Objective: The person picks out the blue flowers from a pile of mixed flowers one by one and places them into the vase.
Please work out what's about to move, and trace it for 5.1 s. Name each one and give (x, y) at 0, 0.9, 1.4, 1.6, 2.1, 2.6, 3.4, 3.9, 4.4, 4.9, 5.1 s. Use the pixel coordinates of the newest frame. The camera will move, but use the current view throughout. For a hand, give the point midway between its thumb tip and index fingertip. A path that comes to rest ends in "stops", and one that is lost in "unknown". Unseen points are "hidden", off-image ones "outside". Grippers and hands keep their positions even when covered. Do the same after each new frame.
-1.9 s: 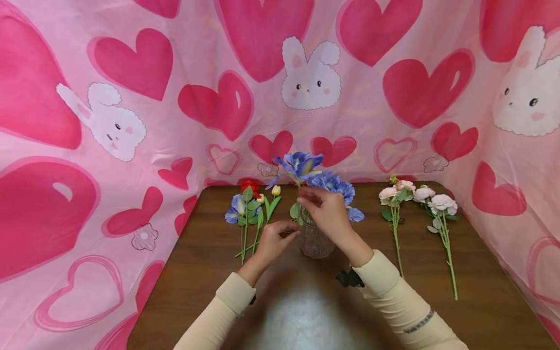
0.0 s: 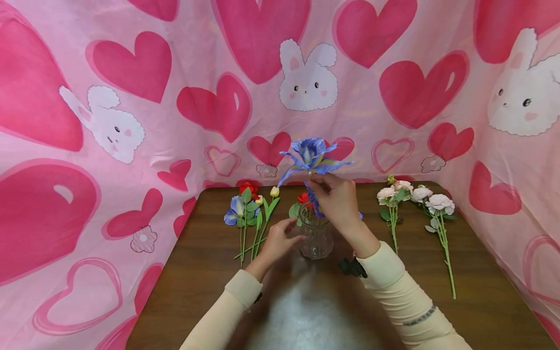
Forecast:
blue iris flower: (310, 162) (294, 181) (289, 186) (287, 188) (289, 189) (293, 192) stops
right hand: (309, 181) (297, 199) (297, 203) (298, 204) (304, 210) (305, 212) (305, 213) (305, 215) (299, 220) (297, 232) (305, 235)

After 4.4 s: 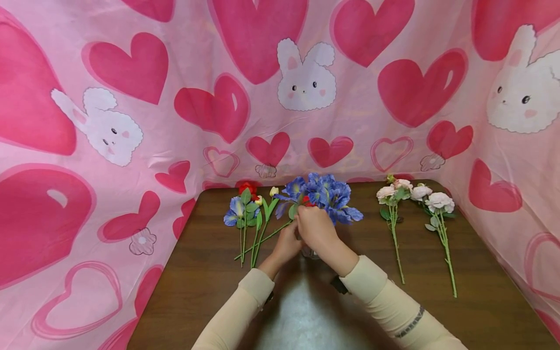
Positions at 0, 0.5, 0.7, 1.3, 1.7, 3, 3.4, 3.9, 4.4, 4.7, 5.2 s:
left hand: (308, 232) (308, 233) (310, 232) (312, 229) (312, 229) (311, 228) (302, 224) (258, 220) (241, 234) (238, 247) (238, 253)
right hand: (298, 220) (296, 233) (305, 236) (325, 234) (323, 222) stops

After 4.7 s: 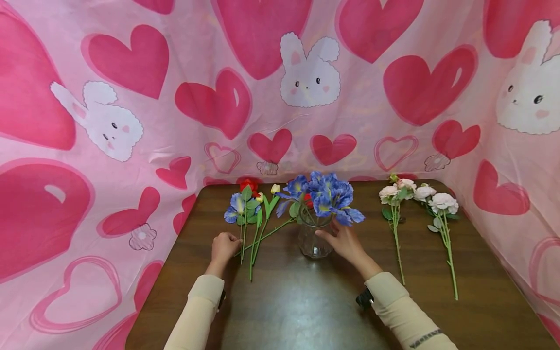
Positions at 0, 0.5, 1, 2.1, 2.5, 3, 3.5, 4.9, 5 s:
blue iris flower: (236, 210) (236, 210) (236, 210) (235, 210) (235, 206) (234, 199) (234, 196) (248, 180) (249, 179)
left hand: (238, 245) (238, 251) (241, 251) (239, 250) (240, 248) (241, 244) (241, 242) (255, 225) (257, 224)

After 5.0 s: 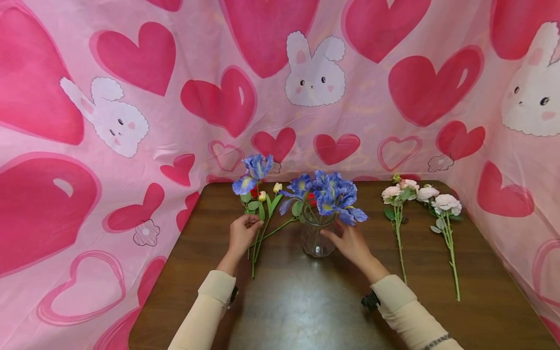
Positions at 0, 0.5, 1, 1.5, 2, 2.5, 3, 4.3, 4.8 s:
blue iris flower: (254, 177) (260, 177) (280, 188) (299, 198) (312, 207) (313, 208) (316, 207) (330, 186) (320, 196)
left hand: (260, 223) (269, 219) (280, 222) (287, 225) (297, 232) (302, 235) (304, 235) (311, 229) (318, 229)
right hand: (326, 224) (328, 227) (324, 234) (313, 229) (319, 221) (322, 225) (326, 222) (336, 193) (329, 204)

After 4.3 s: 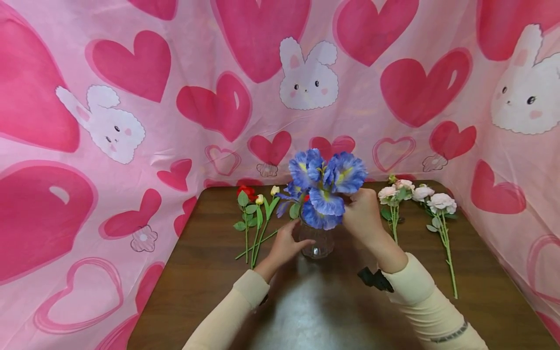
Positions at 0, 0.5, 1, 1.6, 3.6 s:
blue iris flower: (325, 187) (315, 197) (306, 205) (303, 208) (304, 215)
right hand: (331, 194) (325, 205) (320, 219) (320, 226) (319, 226)

